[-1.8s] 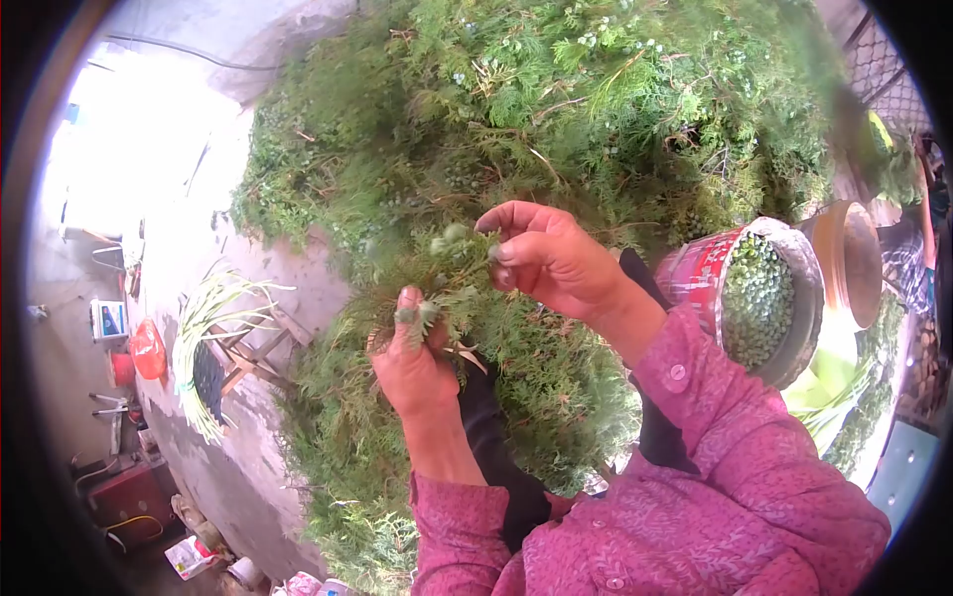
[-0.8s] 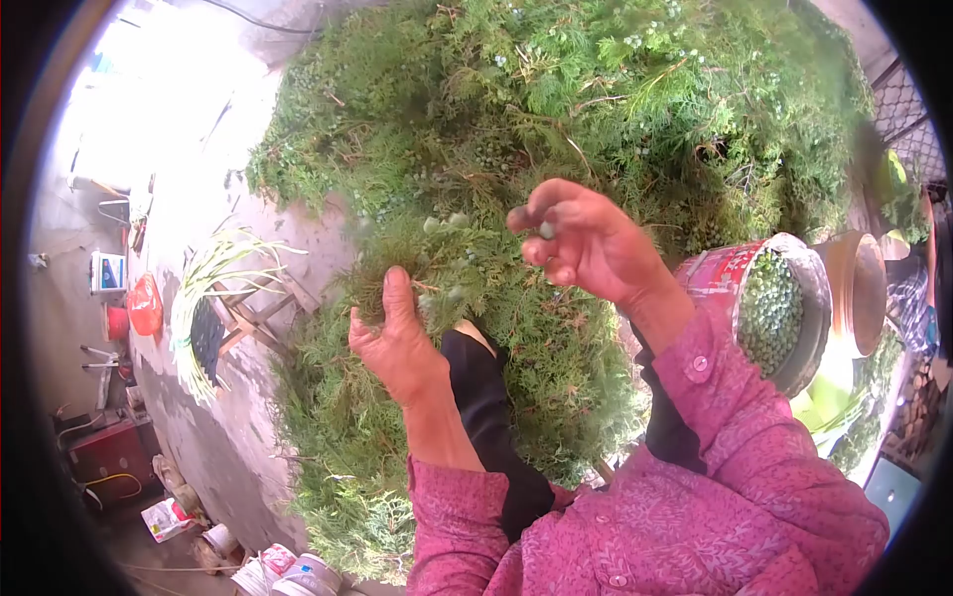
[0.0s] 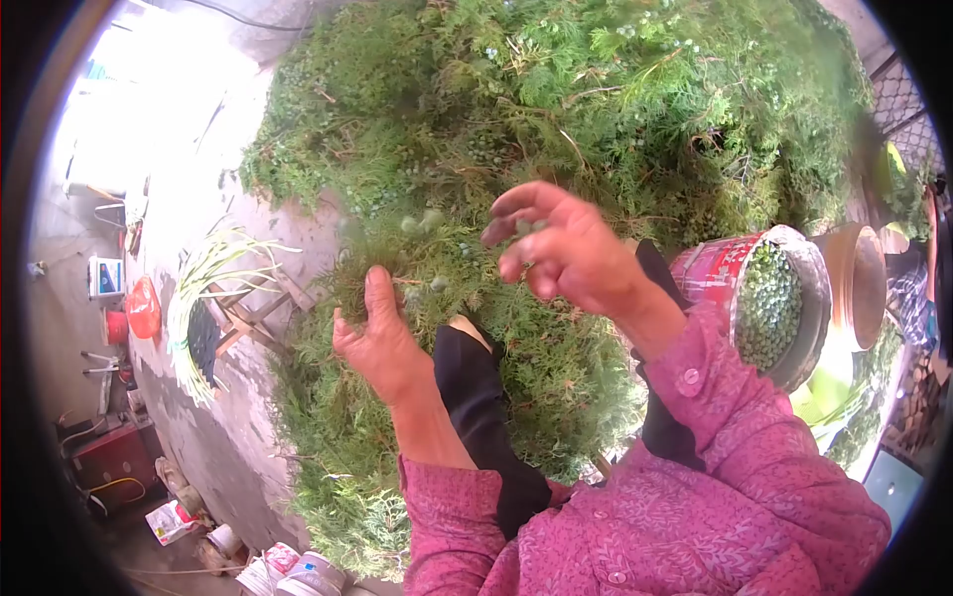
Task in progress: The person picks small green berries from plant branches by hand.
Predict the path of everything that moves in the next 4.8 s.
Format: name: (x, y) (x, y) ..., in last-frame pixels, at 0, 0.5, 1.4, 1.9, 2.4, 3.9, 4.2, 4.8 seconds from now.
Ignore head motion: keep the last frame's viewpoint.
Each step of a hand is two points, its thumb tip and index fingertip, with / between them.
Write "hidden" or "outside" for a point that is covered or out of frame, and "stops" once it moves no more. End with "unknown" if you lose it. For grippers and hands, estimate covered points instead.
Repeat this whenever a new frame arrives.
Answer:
green cypress sprig: (405, 264) (425, 254) (421, 252) (449, 243) (427, 258) (429, 297) (438, 294) (457, 287)
handful of small green berries: (527, 228) (478, 280) hidden hidden (558, 216) (536, 238) (529, 272) (533, 244)
left hand: (381, 264)/(352, 276) (402, 261)/(380, 255) (406, 259)/(397, 250) (449, 261)/(438, 248) (422, 267)/(405, 250) (427, 291)/(399, 273) (437, 290)/(410, 270) (463, 295)/(444, 271)
right hand: (523, 230)/(507, 216) (483, 292)/(484, 267) (485, 297)/(486, 294) (477, 263)/(470, 249) (530, 204)/(525, 201) (526, 203)/(523, 222) (499, 242)/(499, 256) (496, 259)/(492, 250)

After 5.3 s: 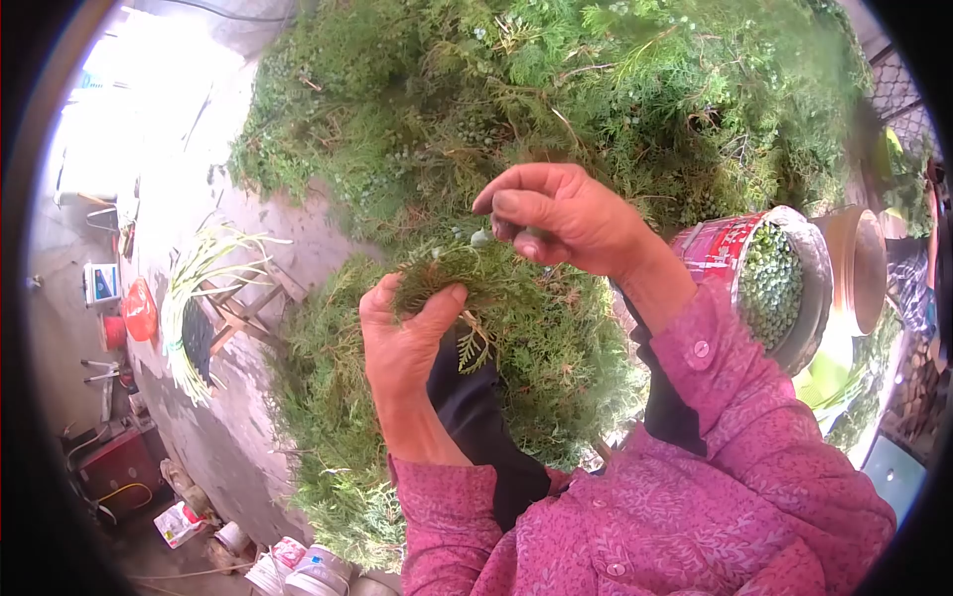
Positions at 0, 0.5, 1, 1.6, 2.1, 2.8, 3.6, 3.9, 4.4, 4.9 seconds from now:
green cypress sprig: (454, 282) (475, 312) (480, 313) (481, 319) (479, 506) outside hidden hidden hidden hidden
handful of small green berries: (536, 232) (577, 192) (553, 219) (517, 259) (641, 433) hidden hidden hidden hidden hidden
left hand: (459, 290)/(440, 263) (464, 314)/(443, 285) (481, 325)/(458, 295) (481, 323)/(469, 291) (496, 487)/(504, 490) outside (380, 523)/(342, 492) (440, 372)/(408, 327) (390, 285)/(395, 265) (406, 256)/(441, 240)
right hand: (501, 200)/(495, 208) (548, 160)/(545, 157) (493, 274)/(494, 284) (500, 308)/(470, 277) (642, 414)/(631, 422) (807, 331)/(801, 321) (805, 321)/(788, 308) (585, 247)/(596, 231) (563, 237)/(575, 236) (496, 284)/(478, 295)

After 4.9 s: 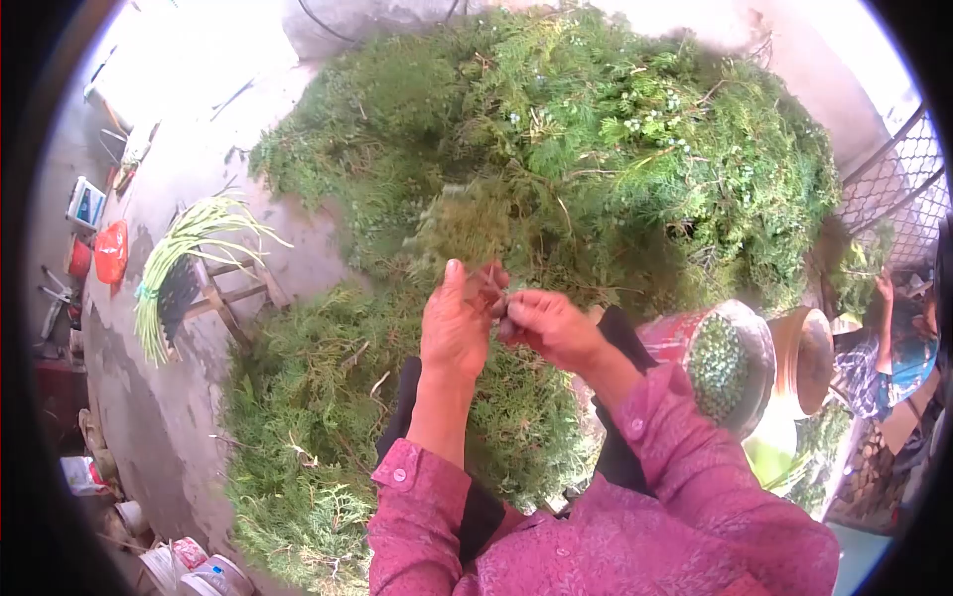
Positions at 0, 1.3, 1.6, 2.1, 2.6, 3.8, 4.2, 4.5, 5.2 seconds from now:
green cypress sprig: (469, 235) (490, 258) (493, 278) (496, 291) (463, 289) (456, 285) (482, 288) (479, 289) (489, 291)
handful of small green berries: hidden hidden (572, 241) (559, 270) (548, 288) hidden hidden (562, 249) (514, 278)
left hand: (452, 265)/(476, 264) (492, 268)/(489, 255) (496, 285)/(492, 271) (513, 306)/(510, 289) (457, 286)/(468, 312) (468, 282)/(473, 306) (492, 289)/(489, 290) (495, 293)/(492, 291) (510, 307)/(510, 310)
right hand: (514, 304)/(496, 311) (551, 255)/(552, 245) (578, 227)/(567, 223) (530, 291)/(523, 277) (537, 261)/(535, 273) (515, 280)/(507, 283) (526, 270)/(521, 274) (568, 236)/(553, 227) (496, 297)/(501, 267)

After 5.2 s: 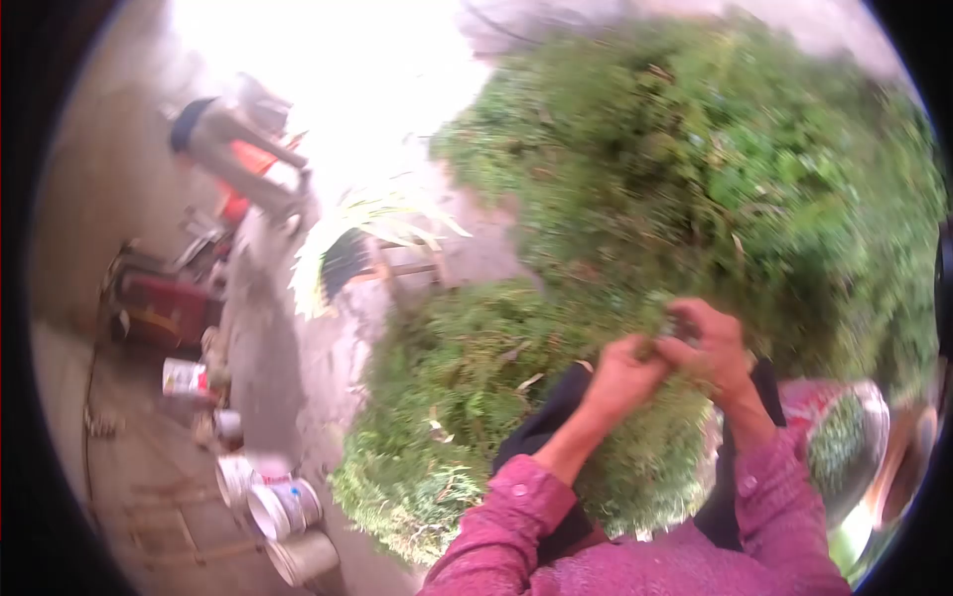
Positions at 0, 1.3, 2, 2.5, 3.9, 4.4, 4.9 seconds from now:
green cypress sprig: (655, 331) (595, 578) outside outside outside outside outside
handful of small green berries: (681, 326) hidden hidden hidden outside hidden hidden
left hand: (670, 351)/(669, 353) (603, 581)/(612, 565) outside/(607, 588) outside outside outside outside
right hand: (660, 342)/(671, 312) outside/(617, 595) outside/(621, 595) outside outside outside outside

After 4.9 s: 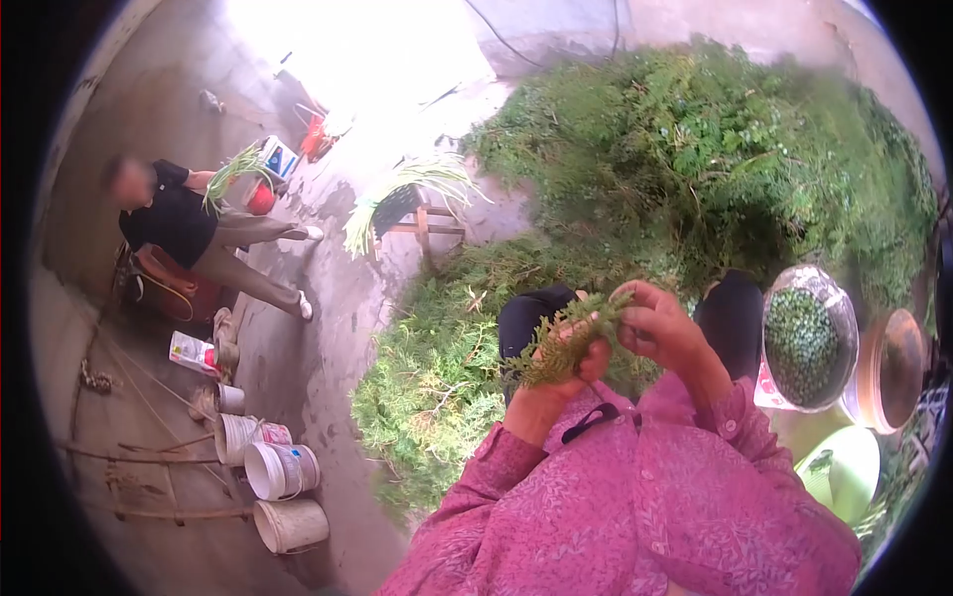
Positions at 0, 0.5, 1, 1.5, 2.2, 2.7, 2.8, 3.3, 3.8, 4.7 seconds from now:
green cypress sprig: (569, 337) (563, 347) (562, 334) (601, 325) hidden hidden hidden hidden hidden hidden
green cypress sprig: hidden hidden hidden hidden hidden hidden hidden hidden (653, 199) (613, 189)
left hand: (570, 315)/(600, 326) (586, 316)/(599, 321) (563, 315)/(586, 324) (592, 319)/(597, 313) (428, 342)/(405, 328) (597, 243)/(587, 220) (609, 240)/(601, 217) (612, 236)/(610, 213) (631, 224)/(620, 211) (622, 198)/(627, 200)
right hand: (625, 306)/(616, 296) (616, 307)/(617, 303) (608, 325)/(606, 313) (613, 328)/(605, 320) (818, 330)/(824, 324) (716, 223)/(717, 223) (703, 234)/(706, 232) (720, 280)/(724, 277) (671, 230)/(673, 230) (630, 196)/(632, 186)

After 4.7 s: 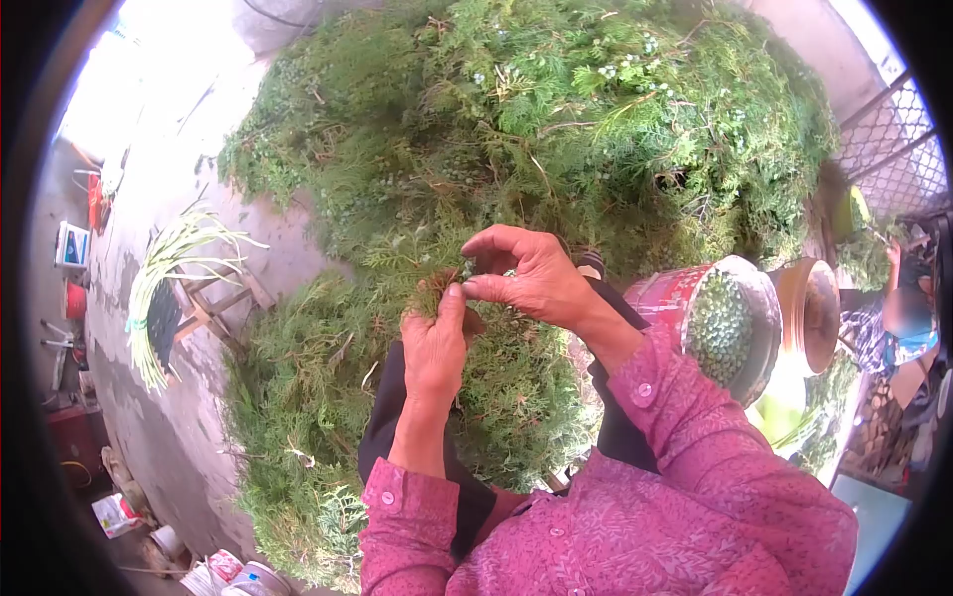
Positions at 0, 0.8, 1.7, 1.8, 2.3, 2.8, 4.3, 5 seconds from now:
green cypress sprig: (432, 268) (452, 279) (467, 296) (468, 295) (461, 296) (443, 292) hidden hidden
handful of small green berries: hidden (549, 213) (528, 230) (528, 228) (530, 221) hidden hidden hidden
left hand: (453, 287)/(461, 279) (447, 287)/(455, 287) (475, 313)/(476, 313) (477, 313)/(478, 312) (466, 311)/(468, 313) (460, 303)/(467, 304) (382, 328)/(356, 307) (407, 324)/(379, 298)
right hand: (471, 289)/(468, 258) (547, 207)/(536, 200) (530, 206)/(524, 213) (509, 236)/(502, 233) (512, 205)/(512, 223) (461, 297)/(463, 289) (508, 367)/(504, 364) (504, 366)/(506, 362)

